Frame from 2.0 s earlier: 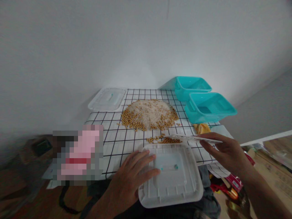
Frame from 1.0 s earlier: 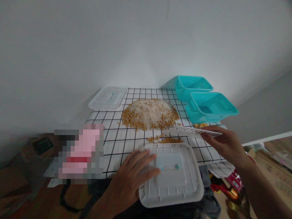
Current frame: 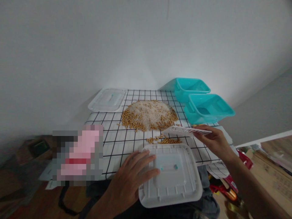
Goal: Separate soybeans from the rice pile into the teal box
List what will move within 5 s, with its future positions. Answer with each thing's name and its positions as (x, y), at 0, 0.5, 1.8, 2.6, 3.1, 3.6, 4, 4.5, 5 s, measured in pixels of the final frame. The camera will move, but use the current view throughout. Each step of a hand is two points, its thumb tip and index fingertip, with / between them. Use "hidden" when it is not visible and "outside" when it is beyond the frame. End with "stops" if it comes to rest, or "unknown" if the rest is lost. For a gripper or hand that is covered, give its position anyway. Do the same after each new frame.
white slotted plastic scraper: (186, 132) (185, 134) (169, 133) (197, 130) (182, 126) (183, 129) (184, 129) (185, 134) (187, 135)
right hand: (195, 134)/(192, 130) (192, 135)/(189, 132) (179, 135)/(175, 132) (205, 136)/(204, 131) (189, 129)/(187, 125) (191, 133)/(188, 128) (192, 132)/(190, 129) (193, 137)/(189, 132) (194, 138)/(190, 133)

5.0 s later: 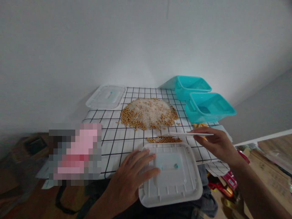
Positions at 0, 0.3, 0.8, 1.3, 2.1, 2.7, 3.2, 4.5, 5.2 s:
white slotted plastic scraper: (188, 134) (189, 135) (187, 133) (179, 125) (187, 123) (187, 127) (183, 124) (188, 125) (185, 126)
left hand: (144, 176)/(160, 171) (144, 176)/(159, 171) (144, 176)/(159, 171) (148, 179)/(159, 171) (145, 176)/(159, 171) (145, 175)/(159, 171) (145, 176)/(159, 171) (144, 176)/(159, 171) (149, 180)/(159, 171)
right hand: (195, 137)/(191, 133) (197, 139)/(193, 134) (195, 136)/(191, 132) (187, 127)/(184, 124) (196, 127)/(194, 123) (196, 131)/(194, 127) (191, 127)/(189, 124) (195, 128)/(193, 124) (194, 129)/(191, 126)

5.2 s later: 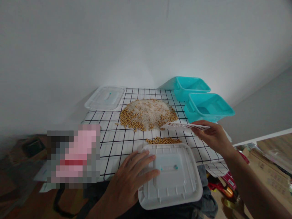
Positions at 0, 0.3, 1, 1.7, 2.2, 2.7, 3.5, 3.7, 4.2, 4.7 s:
left hand: (149, 181)/(159, 173) (148, 180)/(159, 173) (147, 179)/(159, 173) (143, 177)/(159, 172) (144, 178)/(159, 172) (145, 179)/(159, 172) (145, 178)/(159, 172) (146, 179)/(159, 172) (144, 177)/(159, 173) (146, 179)/(159, 173)

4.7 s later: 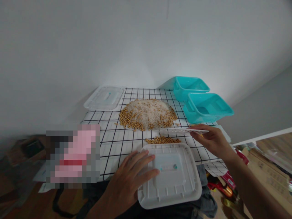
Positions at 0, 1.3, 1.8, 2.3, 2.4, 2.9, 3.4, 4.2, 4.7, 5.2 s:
white slotted plastic scraper: (183, 131) (192, 127) (190, 128) (189, 130) (189, 130) (189, 130) (189, 132) (191, 136) (190, 134) (187, 129)
right hand: (192, 134)/(189, 129) (200, 133)/(199, 127) (199, 133)/(197, 128) (198, 135)/(196, 130) (197, 136)/(196, 130) (197, 136)/(195, 130) (197, 138)/(195, 132) (199, 140)/(197, 134) (198, 137)/(195, 132) (195, 131)/(193, 128)

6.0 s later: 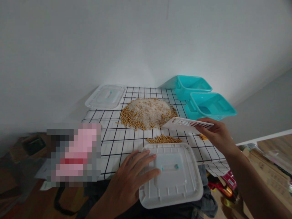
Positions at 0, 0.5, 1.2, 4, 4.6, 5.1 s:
white slotted plastic scraper: (187, 125) (182, 126) (184, 128) (211, 169) (207, 169) (210, 171)
white container lid with teal handle: (170, 174) (170, 174) (170, 174) (115, 132) (90, 124) (98, 75)
left hand: (145, 177)/(160, 172) (145, 177)/(159, 172) (145, 178)/(160, 172) (120, 161)/(128, 147) (105, 152)/(112, 135) (84, 97)/(88, 86)
right hand: (196, 127)/(194, 123) (190, 127)/(188, 125) (191, 131)/(189, 127) (228, 178)/(224, 170) (219, 175)/(214, 169) (224, 178)/(217, 171)

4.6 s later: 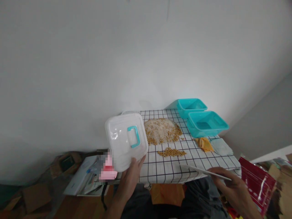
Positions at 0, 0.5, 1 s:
white slotted plastic scraper: (204, 172) (203, 171) (213, 171)
white container lid with teal handle: (127, 141) (128, 111) (127, 119)
left hand: (134, 158)/(137, 148) (120, 124)/(121, 117) (123, 129)/(124, 121)
right hand: (211, 175)/(210, 172) (212, 175)/(209, 172) (223, 176)/(221, 173)

